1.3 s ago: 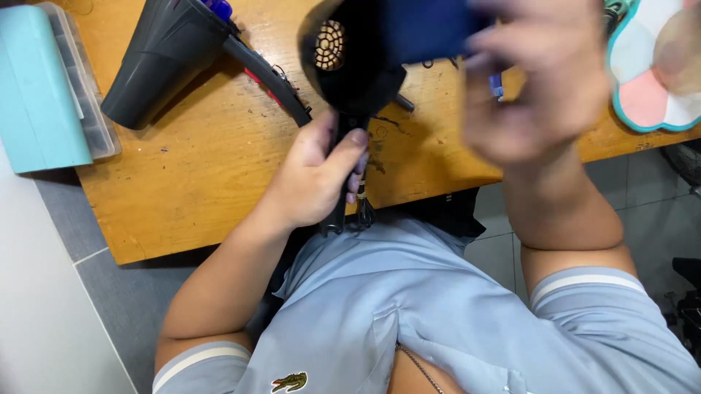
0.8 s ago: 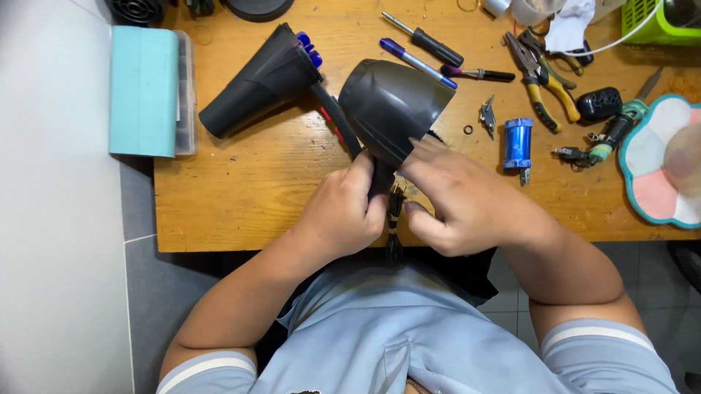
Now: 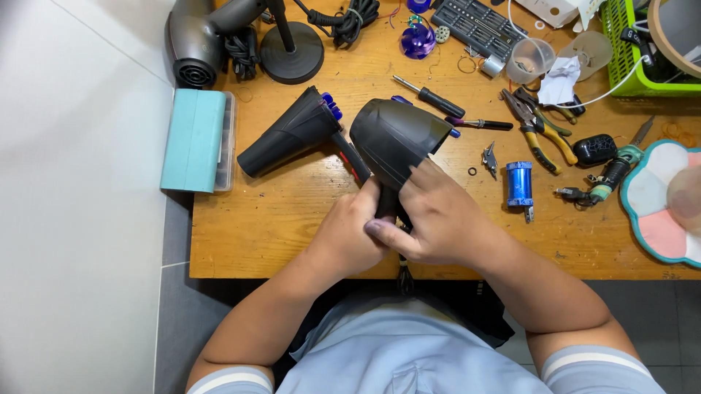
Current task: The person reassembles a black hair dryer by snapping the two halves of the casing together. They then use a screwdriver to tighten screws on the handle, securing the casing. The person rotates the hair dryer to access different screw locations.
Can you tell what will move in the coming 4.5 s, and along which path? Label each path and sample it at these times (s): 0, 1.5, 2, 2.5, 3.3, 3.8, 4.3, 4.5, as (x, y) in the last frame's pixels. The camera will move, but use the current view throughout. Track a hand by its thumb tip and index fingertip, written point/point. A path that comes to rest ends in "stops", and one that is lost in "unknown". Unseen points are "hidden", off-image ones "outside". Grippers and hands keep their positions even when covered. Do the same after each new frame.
black hair dryer rear casing half with grille: (396, 140) (418, 157) (417, 159) (393, 155) (412, 187) (373, 118) (381, 153) (391, 152)
navy blue cloth: (451, 132) (477, 149) (464, 157) (493, 168) (436, 145) (420, 152) (428, 162) (445, 172)
left hand: (387, 222)/(385, 200) (404, 225)/(392, 228) (398, 224)/(399, 222) (387, 218)/(372, 215) (402, 214)/(388, 178) (384, 170)/(399, 159) (407, 185)/(414, 165) (417, 178)/(434, 159)
right hand: (373, 226)/(378, 180) (422, 202)/(428, 197) (422, 220)/(429, 206) (544, 173)/(536, 149) (415, 194)/(427, 184) (399, 220)/(387, 191) (420, 189)/(438, 147) (437, 197)/(464, 155)

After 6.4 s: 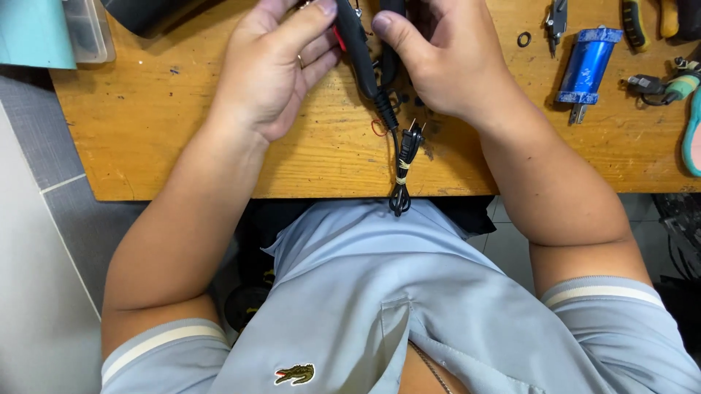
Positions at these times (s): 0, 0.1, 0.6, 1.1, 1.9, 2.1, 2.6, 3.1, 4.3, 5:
black hair dryer rear casing half with grille: (391, 38) (392, 41) (391, 60) (402, 65) (390, 69) (389, 13) outside outside outside outside
black hair dryer front half with nozzle and cord: (356, 49) (361, 47) (372, 62) (367, 57) (370, 67) (364, 27) outside outside (311, 3) outside
left hand: (331, 9)/outside (343, 4)/outside (356, 14)/outside (352, 10)/(345, 9) (355, 12)/(348, 16) (357, 4)/outside (370, 29)/(361, 8) (416, 97)/(411, 72) (284, 59)/outside outside
right hand: (381, 18)/(384, 2) (380, 19)/(383, 2) (380, 30)/(382, 17) (398, 23)/(401, 14) (380, 38)/(402, 42) (382, 37)/outside (385, 55)/outside (563, 3)/outside outside (490, 12)/outside

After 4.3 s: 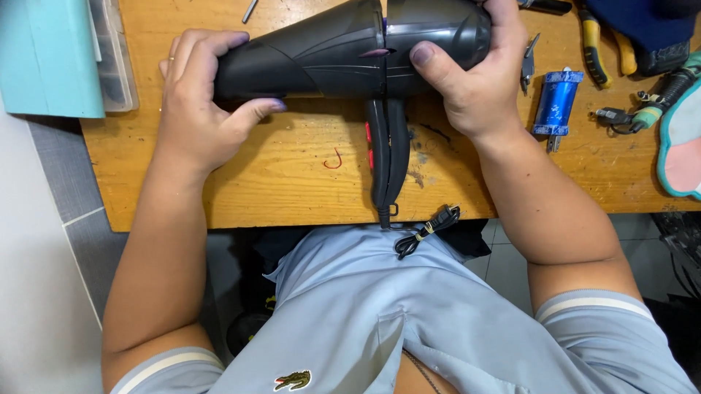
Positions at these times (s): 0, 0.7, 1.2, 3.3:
black hair dryer rear casing half with grille: (433, 42) (468, 41) (480, 42) (450, 68)
black hair dryer front half with nozzle and cord: (307, 57) (321, 44) (334, 46) (245, 17)
left hand: (284, 102)/(243, 40) outside/(243, 2) (227, 11)/(254, 23) (143, 37)/(158, 9)
right hand: (421, 47)/outside (460, 62)/outside (472, 79)/outside (499, 41)/(417, 131)

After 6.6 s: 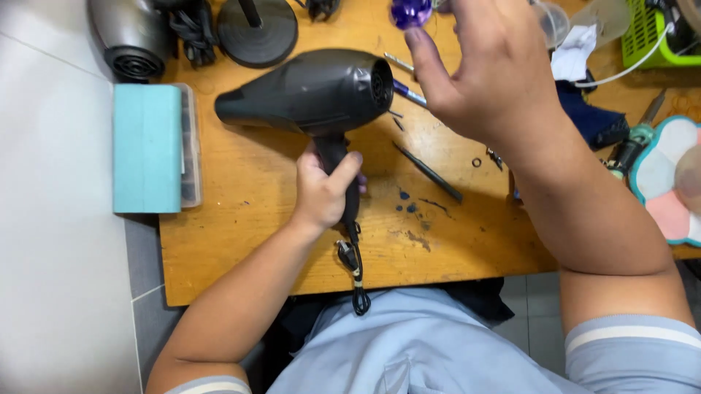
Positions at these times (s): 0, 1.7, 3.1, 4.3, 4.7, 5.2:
black hair dryer rear casing half with grille: (359, 90) (308, 121) (347, 134) (365, 94) (374, 109) (368, 115)
black hair dryer front half with nozzle and cord: (279, 98) (277, 138) (293, 128) (279, 104) (284, 115) (279, 117)
slim black precision screwdriver: (428, 172) (494, 147) hidden hidden (428, 175) (432, 176)
left hand: (361, 156)/(355, 152) (338, 166)/(325, 156) (369, 171)/(359, 160) (375, 165)/(364, 162) (384, 177)/(381, 165) (382, 177)/(380, 172)

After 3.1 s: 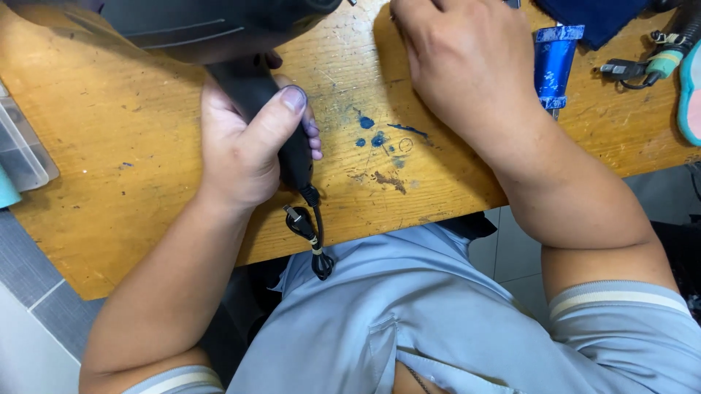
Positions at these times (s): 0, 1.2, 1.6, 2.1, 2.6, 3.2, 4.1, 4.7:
black hair dryer rear casing half with grille: (246, 24) outside outside outside (219, 5) (244, 4) (225, 22) (215, 32)
black hair dryer front half with nozzle and cord: (131, 27) outside outside (94, 4) (54, 30) (66, 26) (76, 35) (67, 39)
slim black precision screwdriver: hidden hidden (396, 99) (402, 99) (350, 106) (358, 115) (429, 39) (430, 27)
small metal screwdriver bit: hidden hidden hidden hidden (318, 93) (326, 95) (403, 19) (404, 26)
left hand: (299, 93)/(282, 71) (310, 78)/(293, 74) (328, 99)/(321, 76) (324, 99)/(322, 90) (299, 93)/(274, 68) (309, 94)/(287, 71) (308, 92)/(287, 72) (302, 90)/(276, 60)

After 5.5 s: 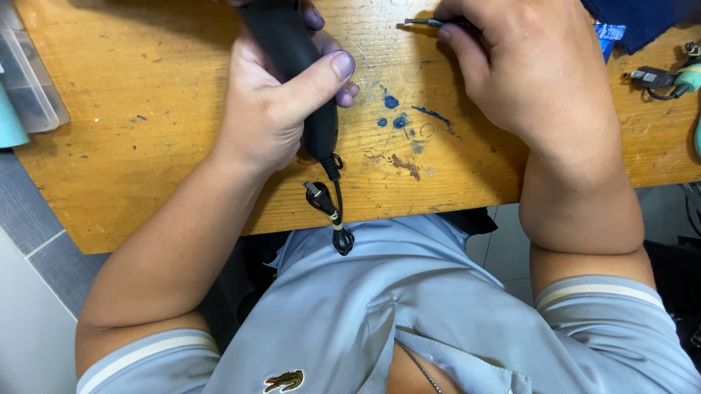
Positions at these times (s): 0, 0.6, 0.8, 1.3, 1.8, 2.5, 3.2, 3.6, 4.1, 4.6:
black hair dryer rear casing half with grille: (294, 44) (316, 48) (315, 50) (308, 41) (325, 51) (309, 45) (298, 89) (297, 91) (307, 93) (320, 56)
black hair dryer front half with nozzle and cord: (268, 44) (286, 50) (286, 52) (281, 43) (298, 55) (282, 51) (285, 113) (282, 115) (292, 121) (301, 88)
slim black precision screwdriver: (440, 37) (410, 63) (411, 62) (400, 60) (396, 79) (418, 53) (371, 107) (371, 106) (383, 111) (410, 80)
small metal screwdriver bit: (410, 35) (379, 63) (379, 60) (379, 60) (379, 80) (390, 50) (344, 106) (344, 105) (340, 111) (348, 77)
small silver screw: (388, 40) (363, 67) (362, 63) (363, 60) (364, 56) (366, 50) (321, 110) (318, 110) (323, 117) hidden
left hand: (345, 62)/(321, 31) (362, 68)/(339, 36) (361, 67)/(338, 38) (358, 61)/(331, 33) (366, 72)/(339, 51) (348, 60)/(323, 32) (288, 3)/(295, 22) (286, 1)/(291, 24) (302, 0)/(302, 19) outside

